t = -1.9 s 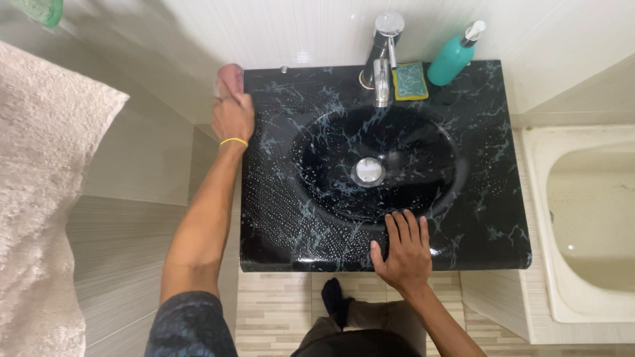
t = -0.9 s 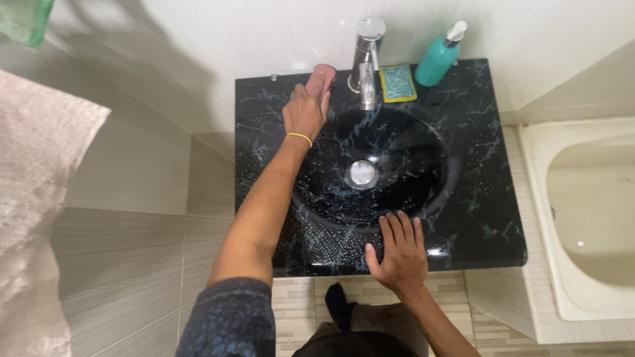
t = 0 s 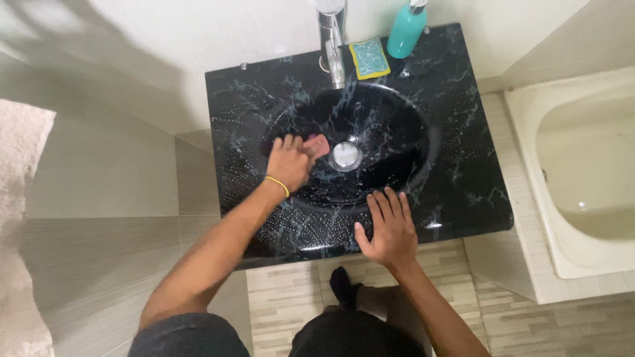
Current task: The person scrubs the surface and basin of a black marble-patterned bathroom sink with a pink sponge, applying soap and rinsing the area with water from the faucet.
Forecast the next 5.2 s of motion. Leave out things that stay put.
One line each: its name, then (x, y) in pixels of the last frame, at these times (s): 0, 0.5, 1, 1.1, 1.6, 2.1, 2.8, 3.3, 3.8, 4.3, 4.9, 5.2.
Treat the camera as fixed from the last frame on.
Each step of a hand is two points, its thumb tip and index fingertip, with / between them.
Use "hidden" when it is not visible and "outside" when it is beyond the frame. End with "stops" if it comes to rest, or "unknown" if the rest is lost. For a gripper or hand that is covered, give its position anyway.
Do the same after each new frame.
pink scrub brush: (312, 150) (287, 140) (285, 158) (324, 190) (332, 203) (255, 201) (331, 210) (399, 157) (361, 182) (396, 172) (369, 202) (423, 181)
left hand: (314, 162)/(316, 148) (290, 161)/(292, 148) (294, 181)/(287, 170) (320, 203)/(313, 192) (336, 218)/(327, 203) (273, 207)/(258, 197) (300, 236)/(298, 215) (299, 230)/(288, 206) (299, 229)/(287, 205) (299, 226)/(287, 202) (352, 228)/(334, 199) (352, 227)/(335, 199)
right hand: (359, 223)/(371, 197) (361, 221)/(371, 197) (362, 221)/(373, 197) (361, 222)/(373, 196) (363, 222)/(373, 197) (368, 219)/(376, 197) (329, 226)/(337, 191) (383, 166)/(386, 154) (362, 186)/(357, 173) (390, 183)/(391, 163) (379, 208)/(377, 192) (407, 198)/(412, 175)

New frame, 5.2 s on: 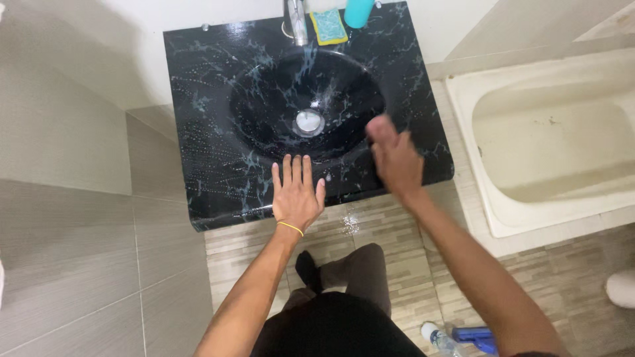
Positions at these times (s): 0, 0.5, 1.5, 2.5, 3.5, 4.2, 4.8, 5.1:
pink scrub brush: (383, 134) (358, 167) (387, 148) (340, 167) (377, 183) (418, 184) (354, 201) (433, 180)
right hand: (370, 152)/(373, 128) (365, 175)/(370, 162) (381, 161)/(399, 138) (343, 178)/(346, 158) (378, 188)/(402, 173) (411, 185)/(423, 190) (365, 195)/(384, 203) (419, 179)/(444, 185)

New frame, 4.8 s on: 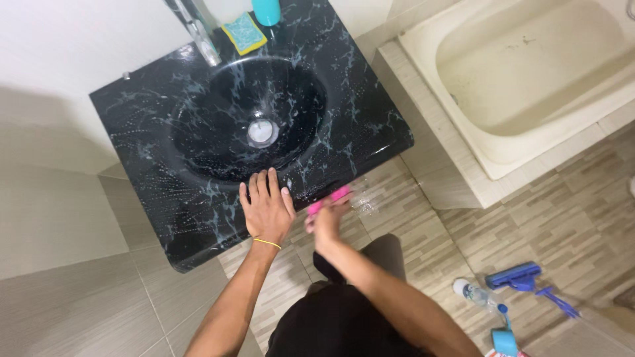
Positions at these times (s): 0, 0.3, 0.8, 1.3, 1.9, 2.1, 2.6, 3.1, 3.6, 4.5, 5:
pink scrub brush: (329, 200) (400, 156) (400, 105) (318, 85) (297, 101) (299, 121) (308, 88) (303, 121) (299, 169) (281, 133) (305, 92)
left hand: (285, 188)/(271, 168) (283, 187)/(269, 168) (281, 188)/(268, 170) (286, 192)/(270, 171) (285, 188)/(268, 169) (284, 188)/(268, 169) (285, 187)/(267, 168) (285, 189)/(266, 169) (300, 177)/(282, 154) (276, 150)/(281, 124) (296, 103)/(289, 79)
right hand: (337, 193)/(361, 193) (385, 160)/(413, 158) (386, 116)/(405, 96) (324, 92)/(313, 82) (304, 116)/(289, 102) (295, 123)/(292, 109) (314, 105)/(302, 98) (300, 128)/(298, 117) (307, 175)/(295, 160) (335, 128)/(345, 109) (343, 126)/(346, 111)

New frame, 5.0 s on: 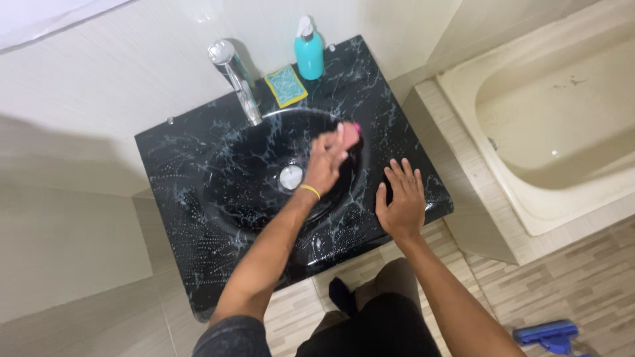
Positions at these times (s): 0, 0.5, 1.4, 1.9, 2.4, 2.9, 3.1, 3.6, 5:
pink scrub brush: (344, 138) (341, 129) (282, 132) (335, 124) (331, 138) (328, 138) (287, 132) (342, 147) (248, 181)
left hand: (333, 147)/(330, 125) (339, 144)/(331, 118) (294, 141)/(281, 118) (336, 141)/(331, 114) (325, 149)/(325, 126) (324, 154)/(322, 137) (293, 140)/(276, 127) (339, 160)/(344, 144) (254, 195)/(260, 188)

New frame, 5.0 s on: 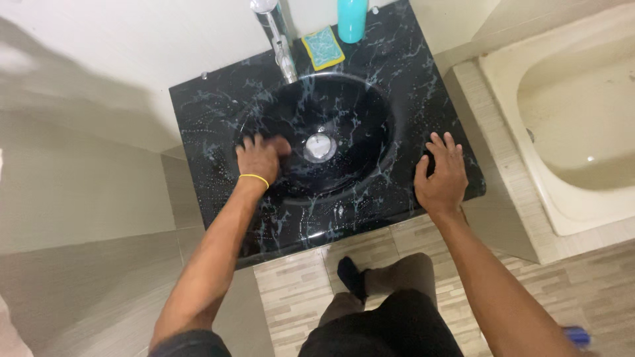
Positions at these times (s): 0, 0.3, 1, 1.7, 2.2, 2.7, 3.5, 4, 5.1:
pink scrub brush: (276, 148) (315, 171) (302, 191) (291, 160) (279, 150) (310, 191) (271, 136) (275, 133) (258, 127)
left hand: (281, 162)/(286, 156) (305, 185)/(310, 171) (304, 194)/(313, 183) (298, 166)/(298, 156) (279, 164)/(280, 163) (321, 184)/(325, 183) (276, 158)/(272, 140) (278, 153)/(276, 147) (272, 150)/(269, 143)

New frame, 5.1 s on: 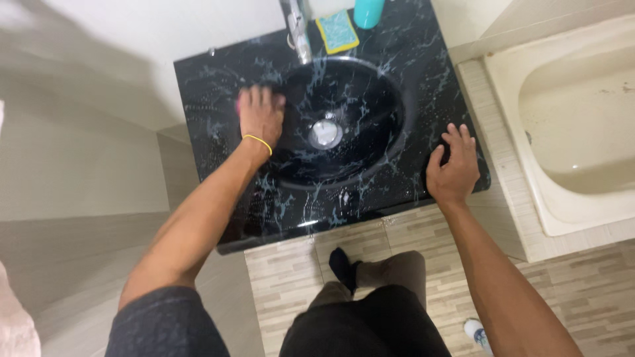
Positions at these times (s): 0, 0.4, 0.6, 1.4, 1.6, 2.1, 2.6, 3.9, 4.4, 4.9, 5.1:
pink scrub brush: (264, 103) (280, 147) (290, 152) (304, 174) (266, 118) (255, 110) (210, 123) (220, 66) (248, 76) (202, 58) (250, 60)
left hand: (278, 128)/(275, 121) (283, 150)/(284, 143) (286, 152)/(282, 142) (310, 173)/(316, 166) (278, 139)/(274, 129) (251, 135)/(256, 127) (223, 135)/(216, 121) (244, 73)/(224, 70) (239, 74)/(222, 58) (228, 62)/(213, 52) (251, 69)/(237, 57)
right hand: (442, 146)/(446, 133) (444, 142)/(450, 127) (444, 142)/(446, 131) (442, 141)/(443, 130) (444, 141)/(447, 131) (444, 144)/(446, 133) (442, 141)/(449, 123) (444, 145)/(448, 134) (339, 188)/(348, 161) (352, 183)/(355, 164) (354, 182)/(356, 163)

